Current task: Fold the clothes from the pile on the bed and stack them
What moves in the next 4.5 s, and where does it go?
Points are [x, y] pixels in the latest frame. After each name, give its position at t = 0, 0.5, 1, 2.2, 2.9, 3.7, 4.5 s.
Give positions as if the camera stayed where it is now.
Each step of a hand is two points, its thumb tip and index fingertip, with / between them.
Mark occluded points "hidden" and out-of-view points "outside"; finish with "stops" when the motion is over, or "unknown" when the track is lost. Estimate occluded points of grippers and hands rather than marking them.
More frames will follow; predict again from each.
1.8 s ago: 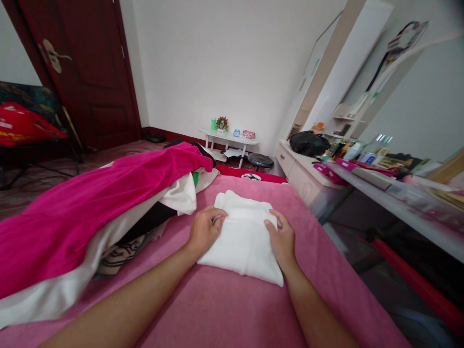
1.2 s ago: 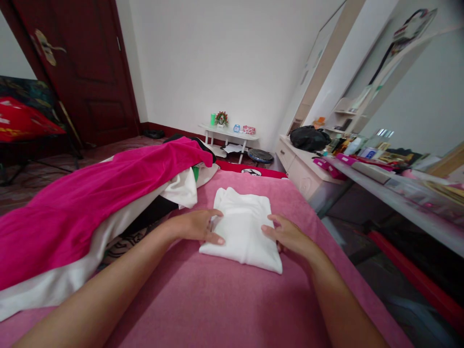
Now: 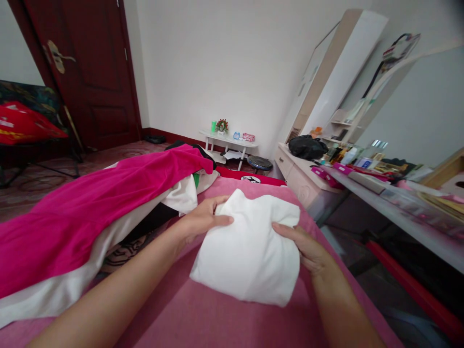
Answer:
folded white garment: [249, 247] [240, 230] [238, 230] [234, 230] [236, 217] [263, 200] [280, 190]
left hand: [237, 214]/[236, 196] [216, 247]/[230, 244] [221, 221]/[222, 209] [218, 220]/[206, 223] [233, 217]/[239, 236] [235, 222]/[237, 222] [236, 229]/[239, 229]
right hand: [275, 220]/[268, 215] [275, 250]/[264, 252] [261, 227]/[266, 217] [248, 221]/[256, 212] [225, 242]/[243, 211] unknown

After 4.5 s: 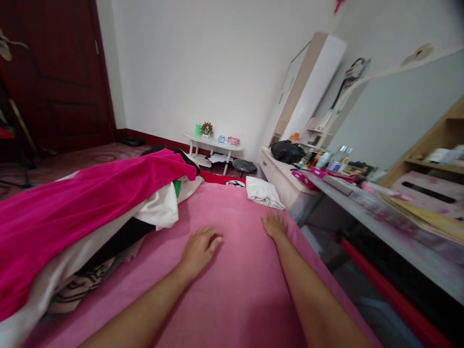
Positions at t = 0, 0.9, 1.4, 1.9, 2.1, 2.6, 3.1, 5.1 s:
bright pink T-shirt: [83, 204] [83, 204] [83, 204] [83, 204] [83, 204] [105, 202] [180, 211] [226, 248]
left hand: [220, 238]/[223, 238] [217, 244]/[222, 244] [215, 244]/[220, 244] [219, 268]/[222, 250] [204, 323]/[214, 292] [104, 200]/[86, 202] [241, 176]/[234, 174] [195, 239]/[198, 224]
right hand: [263, 214]/[270, 210] [278, 250]/[280, 234] [241, 237]/[245, 224] [229, 240]/[228, 230] [231, 240]/[227, 232] [232, 241]/[227, 233] [249, 231]/[244, 226] unknown

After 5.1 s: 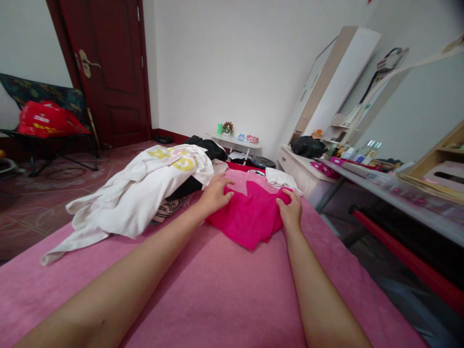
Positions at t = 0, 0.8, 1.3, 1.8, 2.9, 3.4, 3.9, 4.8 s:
bright pink T-shirt: [250, 215] [247, 203] [246, 192] [242, 202] [269, 197] [233, 260] [281, 236] [284, 167]
left hand: [233, 193]/[234, 184] [227, 187]/[232, 188] [218, 168]/[218, 168] [225, 167]/[223, 168] [216, 175]/[219, 174] unknown

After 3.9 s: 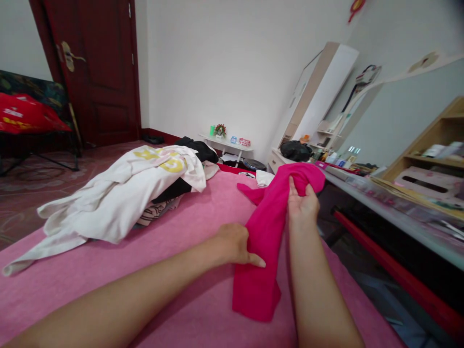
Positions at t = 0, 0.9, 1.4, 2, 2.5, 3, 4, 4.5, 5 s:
bright pink T-shirt: [267, 237] [261, 171] [235, 193] [222, 204] [236, 227] [231, 254] [240, 234] [239, 232] [235, 228]
left hand: [271, 268]/[245, 247] [166, 115]/[163, 108] unknown
right hand: [305, 185]/[307, 181] [412, 167]/[422, 163] [288, 174]/[295, 167] [241, 249]/[232, 236] [303, 270]/[292, 271] [276, 218]/[278, 214] [283, 196]/[285, 189] [269, 197]/[270, 198] [273, 195]/[272, 194]

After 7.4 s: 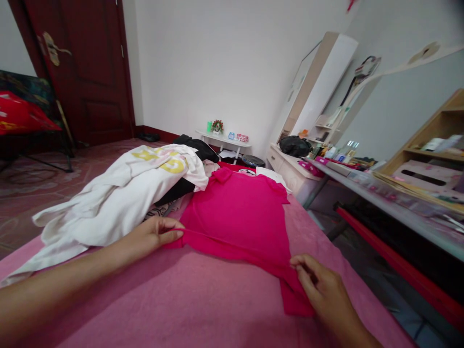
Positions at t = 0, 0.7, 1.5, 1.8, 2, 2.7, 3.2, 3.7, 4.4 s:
bright pink T-shirt: [241, 217] [245, 213] [250, 246] [251, 242] [251, 242] [251, 242] [251, 242] [222, 186] [240, 199]
left hand: [186, 234]/[183, 246] [188, 228]/[183, 227] [141, 290]/[157, 306] [174, 312]/[194, 308] [251, 230]/[251, 215] unknown
right hand: [297, 268]/[288, 266] [320, 260]/[310, 251] [368, 308]/[357, 306] [331, 274]/[320, 272] [275, 225]/[271, 218] [255, 181]/[256, 186] [219, 163]/[216, 163] [215, 168]/[214, 169] [250, 181]/[249, 180]

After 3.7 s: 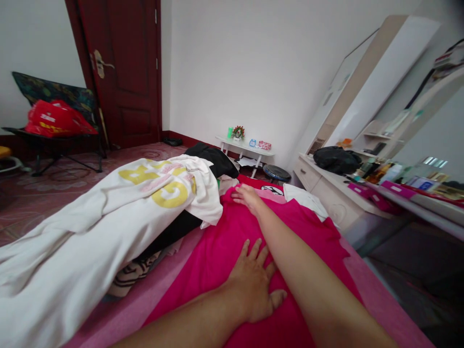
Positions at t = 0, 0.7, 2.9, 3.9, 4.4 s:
bright pink T-shirt: [243, 240] [266, 242] [295, 334] [277, 331] [303, 323]
right hand: [233, 189]/[231, 190] [279, 208]/[276, 205] [273, 225]/[267, 221] [262, 210]/[263, 214] [278, 200]/[280, 199]

